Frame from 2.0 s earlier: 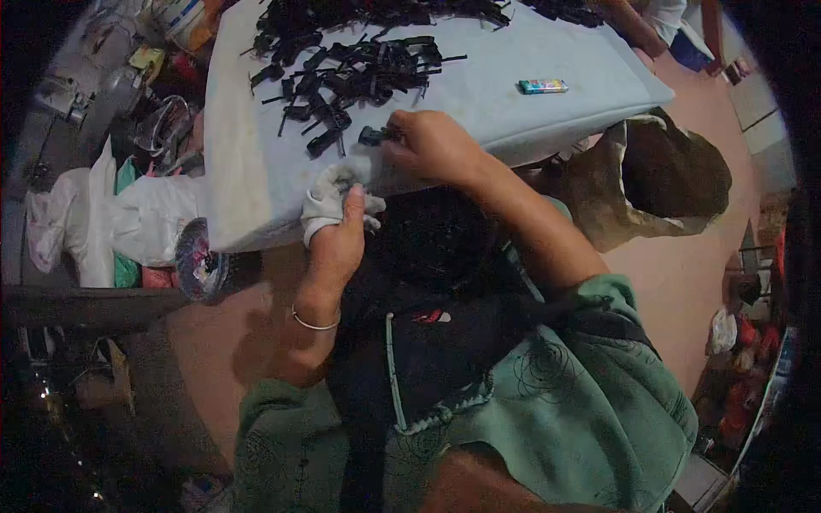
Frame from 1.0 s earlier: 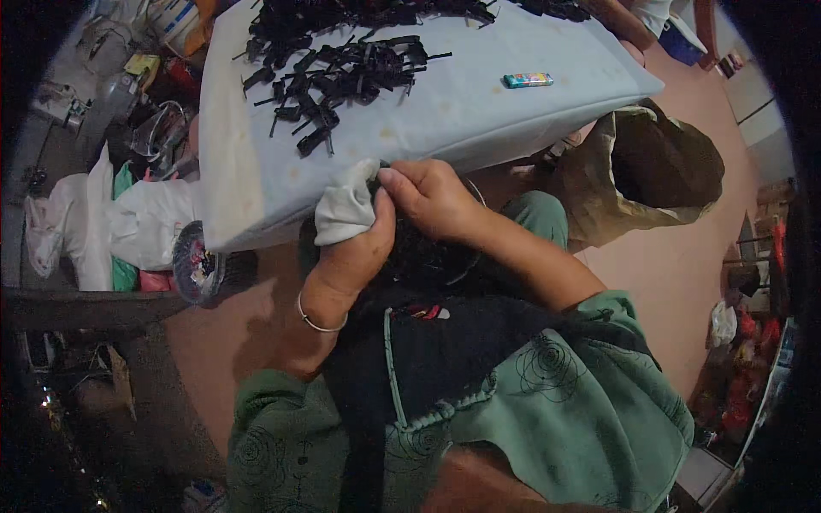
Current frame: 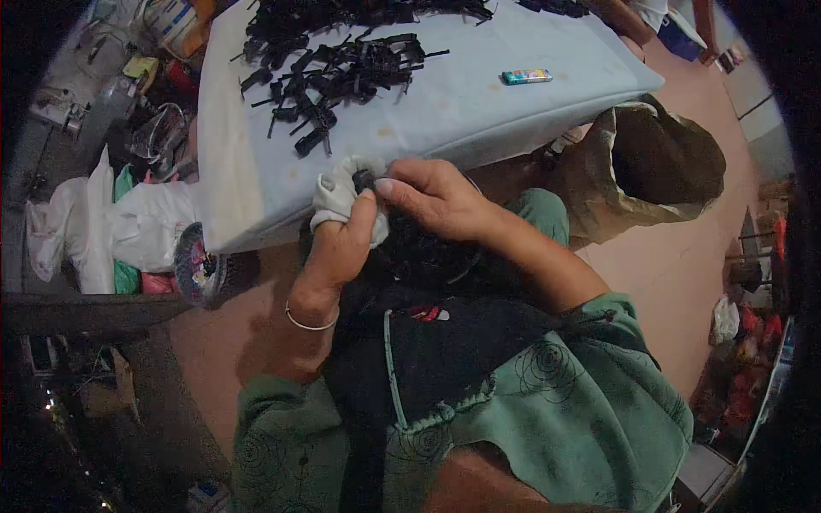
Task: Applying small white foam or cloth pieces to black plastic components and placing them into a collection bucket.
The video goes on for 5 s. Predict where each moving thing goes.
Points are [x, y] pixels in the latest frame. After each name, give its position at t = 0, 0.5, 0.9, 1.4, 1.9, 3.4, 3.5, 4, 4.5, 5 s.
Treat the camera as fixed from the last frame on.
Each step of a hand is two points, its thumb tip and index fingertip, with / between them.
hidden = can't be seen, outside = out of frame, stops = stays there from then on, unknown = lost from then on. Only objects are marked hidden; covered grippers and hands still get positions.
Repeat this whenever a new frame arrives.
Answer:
black plastic component: [309, 141] [309, 141] [316, 145] [357, 164] [353, 193] [382, 192] [381, 192] [383, 197] [382, 198] [376, 191]
left hand: [369, 192]/[370, 161] [379, 211]/[373, 184] [341, 200]/[343, 194] [358, 180]/[336, 158] [374, 190]/[363, 171] [393, 202]/[385, 185] [391, 204]/[378, 184] [386, 204]/[378, 181] [387, 204]/[380, 181] [387, 205]/[386, 180]
right hand: [381, 186]/[395, 199] [378, 178]/[392, 183] [336, 153]/[351, 144] [368, 193]/[383, 196] [393, 182]/[410, 182] [394, 194]/[411, 201] [393, 193]/[410, 200] [386, 191]/[392, 203] [384, 192]/[394, 209] [387, 195]/[394, 211]

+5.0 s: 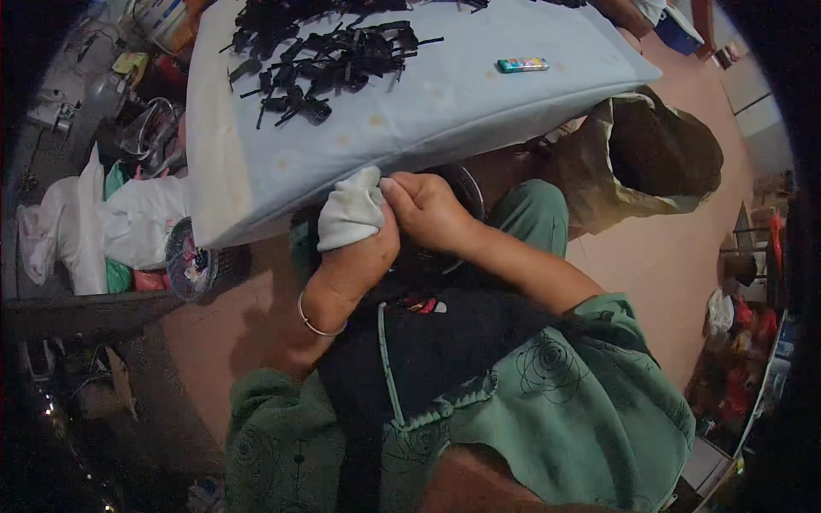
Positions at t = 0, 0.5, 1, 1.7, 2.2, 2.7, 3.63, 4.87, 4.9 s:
black plastic component: hidden hidden hidden hidden [393, 79] [376, 153] [379, 169] stops
left hand: [379, 195]/[378, 170] [365, 183]/[365, 175] [380, 196]/[387, 172] [395, 204]/[385, 168] [384, 180]/[380, 158] [371, 165]/[366, 146] [386, 182]/[372, 155] [385, 187]/[388, 164] [384, 185]/[388, 164]
right hand: [380, 185]/[387, 201] [403, 199]/[396, 182] [394, 182]/[407, 188] [416, 101]/[425, 103] [411, 100]/[417, 92] [397, 192]/[392, 178] [383, 169]/[392, 182] [389, 177]/[400, 191] [388, 176]/[400, 190]

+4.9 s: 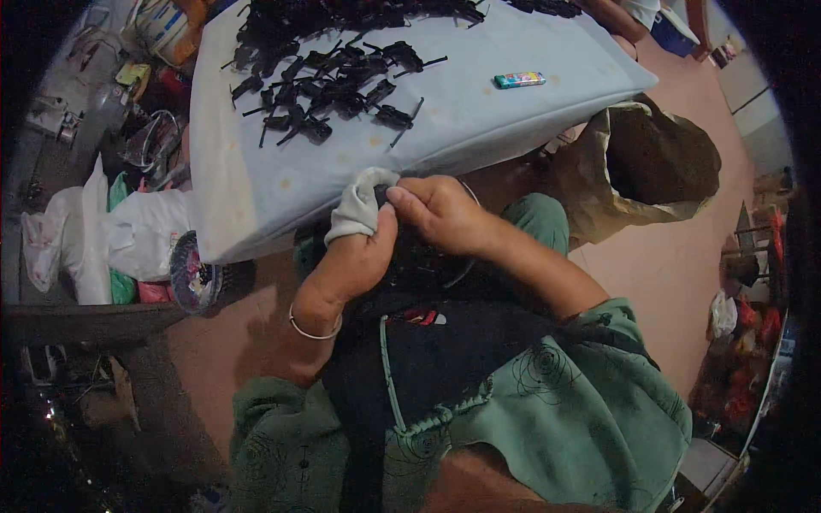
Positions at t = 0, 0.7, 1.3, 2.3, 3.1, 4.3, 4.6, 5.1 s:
black plastic component: [393, 117] [384, 121] [409, 134] [409, 134] [409, 134] [409, 134] [409, 134] [401, 144]
black plastic component: [380, 92] [380, 92] [379, 166] [386, 184] [380, 189] [368, 194] [381, 206] hidden
left hand: [386, 204]/[390, 183] [379, 189]/[377, 170] [380, 168]/[368, 151] [385, 195]/[381, 173] [379, 197]/[378, 168] [363, 207]/[368, 177] [382, 216]/[384, 183] [378, 181]/[379, 154]
right hand: [390, 195]/[401, 208] [436, 144]/[428, 132] [415, 196]/[409, 184] [384, 182]/[389, 200] [403, 203]/[401, 192] [388, 205]/[394, 199] [392, 212]/[396, 199] [421, 157]/[424, 144]

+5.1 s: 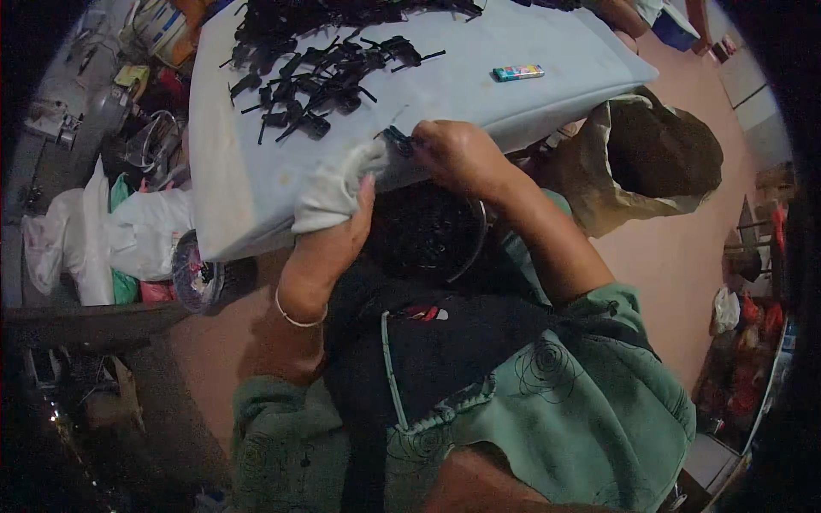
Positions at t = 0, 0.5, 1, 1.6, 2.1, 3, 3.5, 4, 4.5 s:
black plastic component: [398, 141] hidden hidden hidden hidden hidden [397, 237] [375, 224] [342, 196]
left hand: [375, 180]/[376, 152] [376, 164]/[385, 146] [370, 233]/[378, 217] [368, 221]/[361, 214] [388, 228]/[376, 216] [401, 224]/[399, 209] [396, 237]/[387, 209] [384, 229]/[373, 197] [358, 204]/[352, 180]
right hand: [419, 154]/[422, 141] [427, 160]/[431, 160] [456, 285]/[452, 277] [447, 309]/[443, 304] [444, 315]/[439, 310] [396, 253]/[406, 235] [406, 262]/[426, 243] [388, 224]/[403, 232] [398, 223]/[395, 212]

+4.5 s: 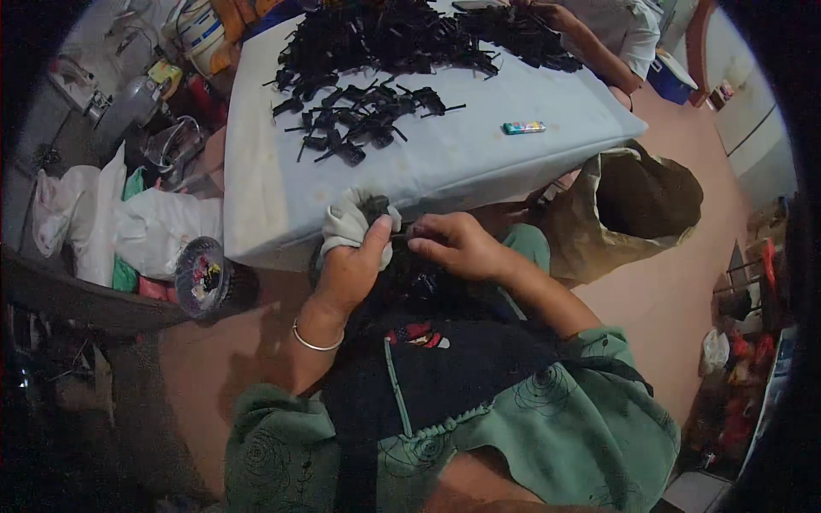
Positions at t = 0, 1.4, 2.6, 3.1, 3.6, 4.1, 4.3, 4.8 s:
black plastic component: hidden hidden [410, 202] [406, 216] [407, 217] [408, 221] [408, 223] [399, 216]
left hand: [386, 219]/[383, 198] [335, 123]/[320, 106] [380, 185]/[386, 164] [405, 224]/[404, 202] [410, 228]/[405, 204] [410, 230]/[409, 207] [409, 228]/[406, 204] [400, 222]/[405, 204]
right hand: [417, 240]/[414, 232] [452, 209]/[458, 222] [426, 214]/[437, 199] [409, 228]/[429, 219] [410, 218]/[418, 229] [413, 224]/[419, 239] [413, 221]/[416, 234] [420, 230]/[428, 231]

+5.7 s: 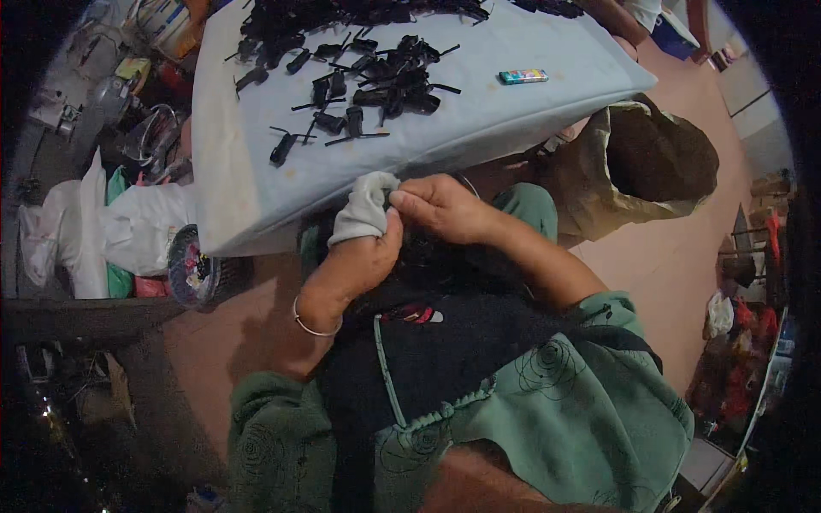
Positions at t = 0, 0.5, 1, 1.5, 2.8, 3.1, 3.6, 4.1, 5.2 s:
black plastic component: [354, 121] [356, 140] [381, 171] [381, 185] hidden hidden hidden hidden hidden
black plastic component: hidden [425, 104] [425, 104] [425, 104] [425, 104] [421, 103] [386, 176] [387, 190] [390, 188]
left hand: [392, 210]/[389, 178] [344, 183]/[354, 175] [374, 182]/[372, 165] [385, 195]/[371, 167] [387, 201]/[387, 172] [396, 195]/[391, 176] [360, 173]/[364, 167] [395, 206]/[397, 185] [389, 196]/[384, 171]
right hand: [395, 195]/[403, 213] [395, 166]/[397, 155] [381, 188]/[404, 180] [383, 184]/[391, 199] [417, 153]/[427, 155] [421, 113]/[436, 102] [405, 186]/[410, 177] [399, 189]/[401, 178] [391, 186]/[394, 207]

